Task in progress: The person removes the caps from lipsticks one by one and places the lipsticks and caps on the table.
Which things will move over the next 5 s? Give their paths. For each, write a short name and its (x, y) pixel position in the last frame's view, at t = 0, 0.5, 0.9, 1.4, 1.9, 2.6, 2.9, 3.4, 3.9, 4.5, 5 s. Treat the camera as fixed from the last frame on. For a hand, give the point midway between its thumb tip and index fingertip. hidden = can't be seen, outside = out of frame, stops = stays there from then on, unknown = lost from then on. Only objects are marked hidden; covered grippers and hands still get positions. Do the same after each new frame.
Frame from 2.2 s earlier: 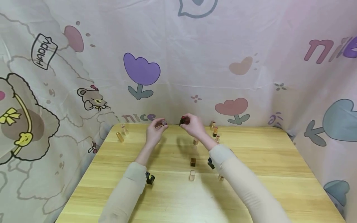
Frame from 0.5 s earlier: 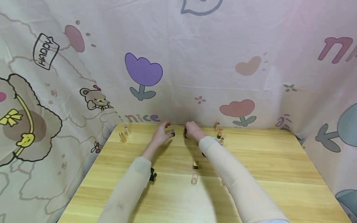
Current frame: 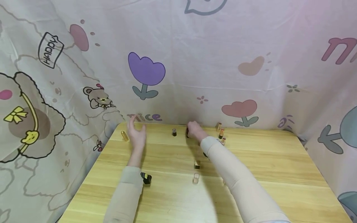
gold lipstick cap: (124, 134) (123, 133) (122, 134) (120, 136) (130, 133) (149, 129) (153, 129) (156, 128) (156, 128) (153, 128) (155, 126)
gold lipstick: (126, 138) (125, 137) (124, 137) (123, 136) (138, 134) (156, 130) (161, 129) (163, 129) (163, 128) (164, 129) (168, 126)
left hand: (135, 120) (117, 131) (117, 135) (117, 135) (126, 132) (144, 130) (149, 129) (152, 128) (151, 128) (149, 128) (152, 126)
right hand: (187, 135) (186, 135) (183, 130) (176, 124) (170, 123) (162, 125) (158, 127) (157, 129) (158, 129) (159, 129) (166, 128)

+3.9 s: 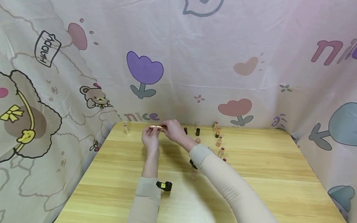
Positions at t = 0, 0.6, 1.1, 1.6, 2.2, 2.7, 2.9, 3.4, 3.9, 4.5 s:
gold lipstick cap: (154, 127) (151, 127) (153, 125) (165, 130) (169, 139) (169, 145) stops
gold lipstick: (161, 128) (162, 128) (166, 125) (177, 128) (181, 138) (182, 142) stops
left hand: (149, 127) (147, 127) (149, 125) (162, 130) (167, 142) (166, 148) (166, 148) (166, 142) (133, 122) (120, 125)
right hand: (155, 128) (157, 128) (163, 127) (173, 131) (177, 142) (180, 146) stops

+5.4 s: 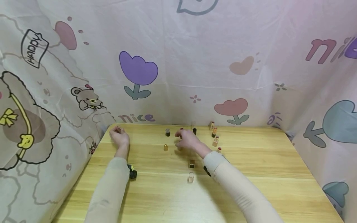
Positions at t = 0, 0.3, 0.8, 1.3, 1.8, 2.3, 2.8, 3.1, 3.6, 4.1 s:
clear lipstick cap: (118, 130) (118, 130) (125, 132) (135, 130) (149, 130) (154, 131) (157, 131) (153, 131) (143, 134) (153, 139)
silver and rose lipstick: hidden (122, 131) (131, 132) (142, 130) (155, 130) (162, 131) (164, 132) (164, 133) (173, 133) (177, 137)
left hand: (114, 128) (116, 129) (121, 130) (130, 129) (142, 130) (149, 131) (152, 131) (148, 130) (139, 132) (149, 138)
right hand: (172, 141) (169, 135) (163, 131) (160, 129) (156, 130) (156, 134) (158, 134) (161, 134) (169, 135) (171, 139)

